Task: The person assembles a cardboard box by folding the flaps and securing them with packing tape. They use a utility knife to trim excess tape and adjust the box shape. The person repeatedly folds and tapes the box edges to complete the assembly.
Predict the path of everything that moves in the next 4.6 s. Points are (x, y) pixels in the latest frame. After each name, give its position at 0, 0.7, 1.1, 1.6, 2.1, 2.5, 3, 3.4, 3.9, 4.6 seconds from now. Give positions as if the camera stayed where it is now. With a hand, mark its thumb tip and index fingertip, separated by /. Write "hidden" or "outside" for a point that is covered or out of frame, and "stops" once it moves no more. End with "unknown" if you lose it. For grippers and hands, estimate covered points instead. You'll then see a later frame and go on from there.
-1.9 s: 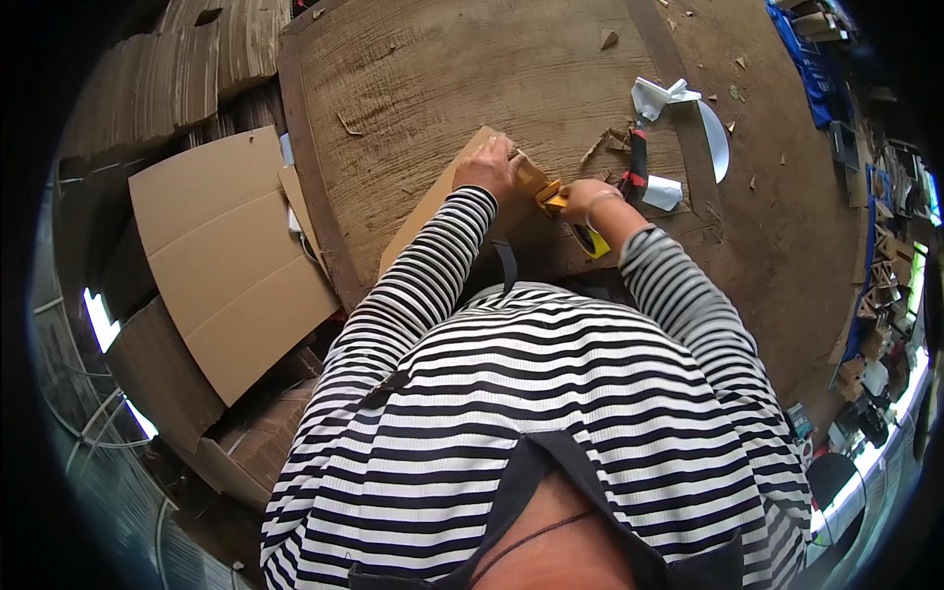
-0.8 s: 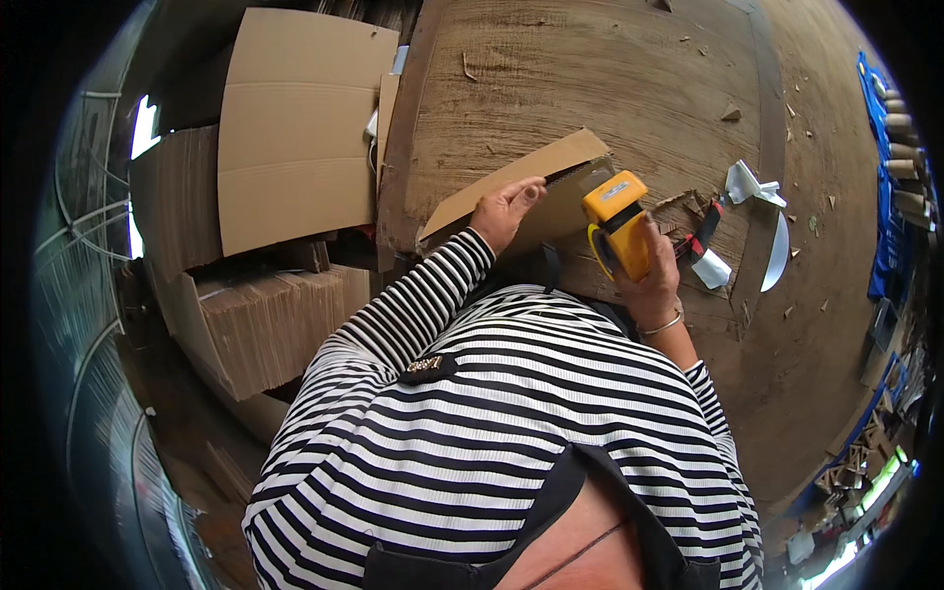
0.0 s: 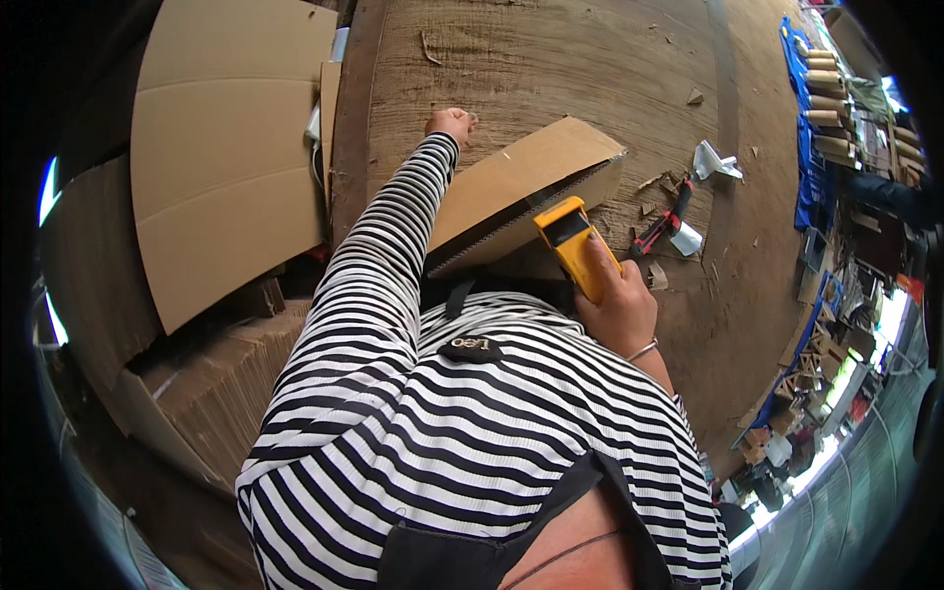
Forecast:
folded brown cardboard box: (519, 195) (530, 192) (527, 211) (537, 204) (544, 208) (549, 222) (557, 212) (498, 160) (486, 120) (443, 93)
yellow packing tape dispenser: (575, 245) (571, 254) (582, 277) (566, 253) (563, 242) (564, 254) (553, 245) (547, 243) (504, 180) (521, 198)
left hand: (472, 112)/(472, 123) (492, 145)/(486, 153) (492, 161)/(492, 166) (522, 194)/(514, 164) (508, 212)/(515, 181) (508, 210)/(513, 179) (544, 163)/(502, 160) (474, 76)/(448, 83) (511, 107)/(456, 86) (425, 14)/(399, 30)
right hand: (584, 294)/(593, 239) (578, 293)/(587, 248) (585, 307)/(598, 270) (577, 285)/(580, 252) (579, 281)/(576, 242) (571, 287)/(571, 256) (561, 275)/(561, 244) (559, 274)/(557, 244) (516, 210)/(508, 173) (535, 231)/(529, 195)

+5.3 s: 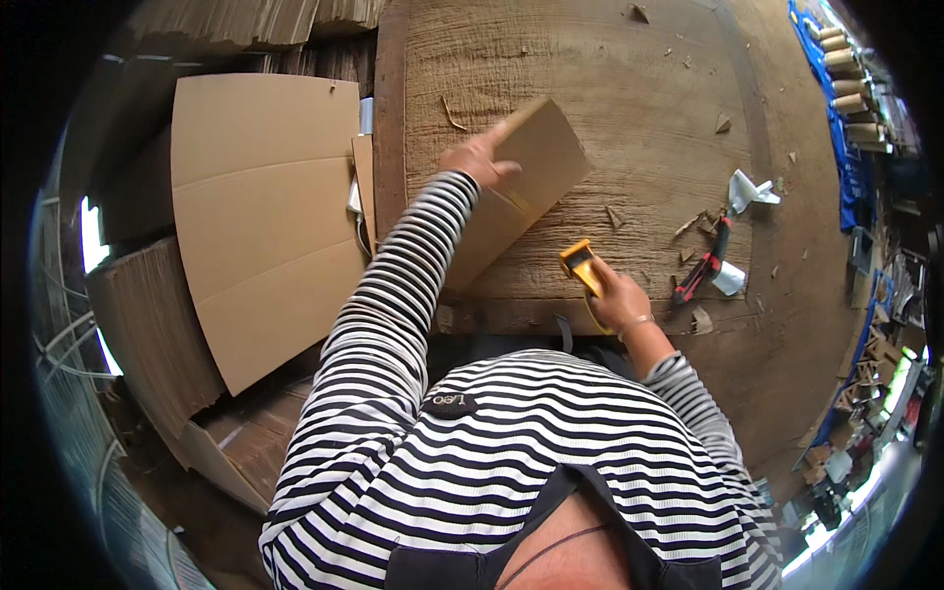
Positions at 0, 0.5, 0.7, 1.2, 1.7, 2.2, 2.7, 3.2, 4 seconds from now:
folded brown cardboard box: (509, 192) (564, 263) (555, 261) (575, 252) (575, 252) (580, 254) (590, 259) (549, 254) (553, 253)
yellow packing tape dispenser: (587, 276) (693, 265) (700, 254) (671, 261) (641, 201) (630, 220) (670, 321) (593, 321) (662, 206)
left hand: (520, 167)/(499, 128) (545, 251)/(522, 200) (535, 279)/(542, 238) (630, 220)/(637, 237) (547, 189)/(536, 202) (611, 240)/(592, 196) (613, 230)/(593, 193) (625, 220)/(608, 185) (542, 188)/(536, 200)
right hand: (595, 296)/(595, 260) (693, 285)/(717, 245) (701, 276)/(722, 236) (688, 283)/(693, 244) (657, 211)/(637, 180) (647, 226)/(629, 195) (681, 335)/(672, 300) (596, 318)/(584, 293) (676, 218)/(658, 182)

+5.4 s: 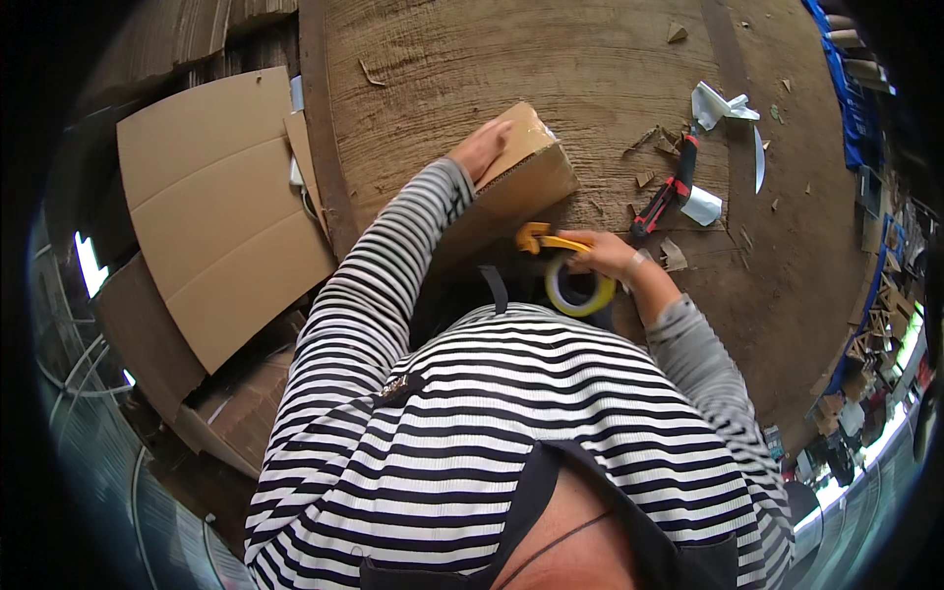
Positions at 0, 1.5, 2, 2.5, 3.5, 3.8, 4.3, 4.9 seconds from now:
folded brown cardboard box: (487, 195) (492, 187) (487, 196) (489, 193) (502, 182) stops
yellow packing tape dispenser: (568, 265) (603, 129) (575, 145) (623, 279) (612, 136) (638, 126) (657, 127) (646, 125)
left hand: (505, 134)/(511, 121) (491, 95)/(480, 107) (543, 174)/(519, 122) (556, 165)/(524, 126) (463, 92)/(461, 106) (462, 108)/(464, 121) (605, 103)/(599, 114) (562, 96)/(568, 105)
right hand: (570, 265)/(558, 241) (618, 145)/(610, 104) (593, 155)/(573, 121) (630, 285)/(617, 246) (636, 159)/(619, 113) (661, 144)/(642, 102) (691, 160)/(673, 116) (680, 157)/(662, 111)

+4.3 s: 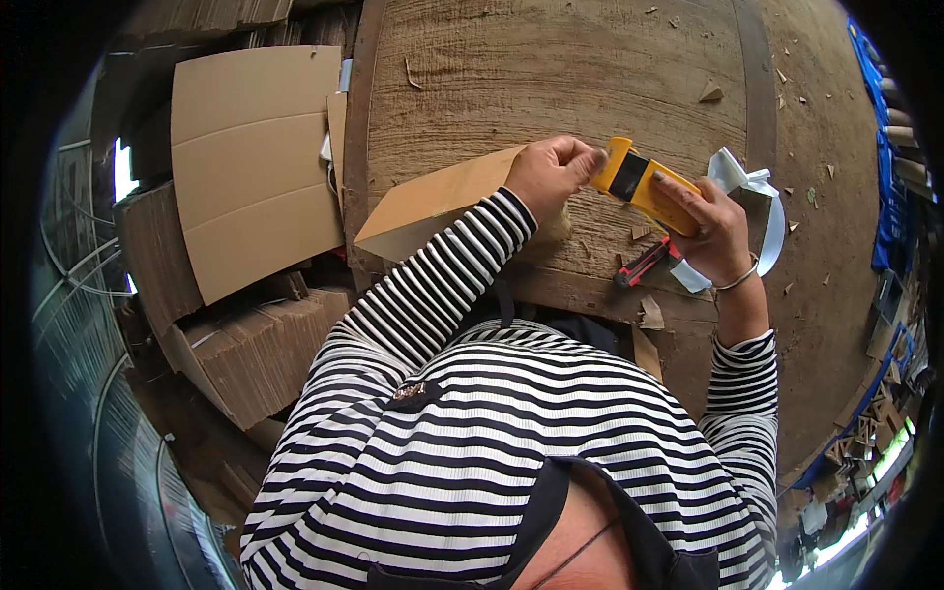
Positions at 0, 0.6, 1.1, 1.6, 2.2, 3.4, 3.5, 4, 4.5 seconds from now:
folded brown cardboard box: (457, 206) (457, 206) (457, 206) (479, 209) (488, 208) (494, 215) (478, 216) (488, 205) (485, 199)
yellow packing tape dispenser: (645, 184) (634, 180) (606, 171) (593, 174) (606, 264) (595, 232) (596, 236) (618, 231) (606, 177)
left hand: (596, 151)/(594, 160) (562, 136)/(566, 147) (498, 143)/(491, 153) (491, 208)/(479, 170) (543, 192)/(532, 160) (514, 150)/(499, 154) (503, 151)/(483, 156) (494, 188)/(486, 168) (488, 107)/(484, 116)
right hand: (676, 223)/(659, 176) (665, 218)/(649, 169) (631, 193)/(609, 148) (608, 182)/(583, 148) (619, 277)/(614, 236) (590, 247)/(628, 226) (588, 252)/(628, 228) (612, 264)/(641, 227) (613, 205)/(615, 159)

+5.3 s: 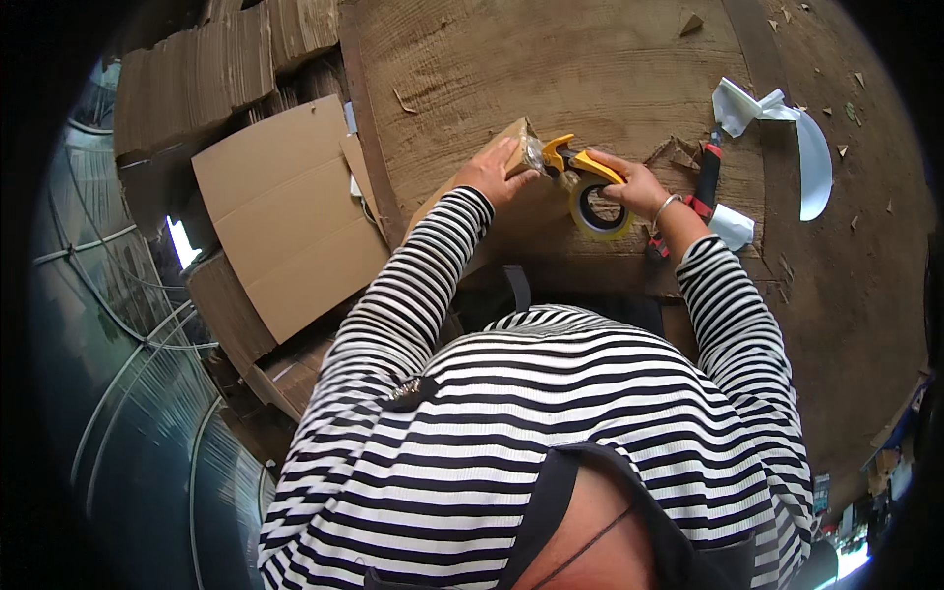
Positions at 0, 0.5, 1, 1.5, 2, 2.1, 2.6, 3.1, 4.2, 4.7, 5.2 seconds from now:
folded brown cardboard box: (499, 209) (499, 209) (478, 213) (487, 207) (483, 211) (478, 214) (485, 212) (473, 205) (481, 243) (468, 257) (468, 257)
yellow packing tape dispenser: (590, 183) (580, 258) (604, 234) (585, 156) (572, 141) (572, 143) (625, 234) (573, 268) (629, 221) (529, 307) (527, 288)
left hand: (536, 172)/(512, 138) (542, 168)/(518, 138) (491, 190)/(493, 184) (464, 128)/(469, 139) (474, 191)/(456, 162) (500, 197)/(482, 164) (536, 167)/(525, 139) (535, 176)/(519, 141) (497, 214)/(482, 196) (501, 243)/(520, 250) (464, 133)/(471, 140)
right hand: (606, 193)/(590, 155) (587, 260)/(576, 228) (621, 270)/(615, 219) (616, 181)/(586, 132) (590, 146)/(554, 117) (589, 150)/(556, 119) (642, 249)/(626, 203) (572, 271)/(566, 243) (628, 243)/(656, 207) (565, 335)/(535, 311) (556, 331)/(528, 287)

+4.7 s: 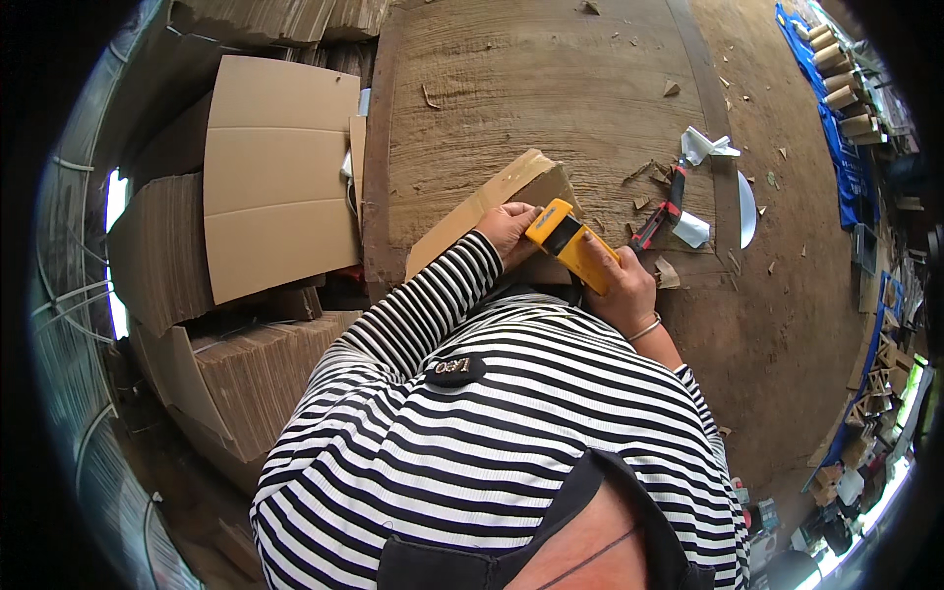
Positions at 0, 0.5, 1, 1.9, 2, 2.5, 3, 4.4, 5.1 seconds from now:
folded brown cardboard box: (487, 224) (487, 224) (509, 216) (501, 222) (501, 225) (520, 227) (471, 176) (460, 153) (494, 232)
yellow packing tape dispenser: (571, 243) (568, 229) (568, 231) (561, 230) (557, 229) (559, 235) (539, 220) (567, 232) (576, 213)
left hand: (536, 200)/(546, 213) (484, 133)/(484, 143) (518, 165)/(513, 170) (524, 213)/(521, 188) (522, 218)/(515, 190) (533, 170)/(506, 176) (464, 106)/(451, 123) (482, 119)/(461, 111) (442, 268)/(422, 250)
right hand: (594, 279)/(587, 236) (588, 272)/(578, 219) (582, 268)/(575, 221) (582, 265)/(571, 224) (578, 266)/(569, 223) (576, 266)/(564, 227) (559, 251)/(548, 214) (577, 249)/(577, 216) (576, 229)/(604, 195)

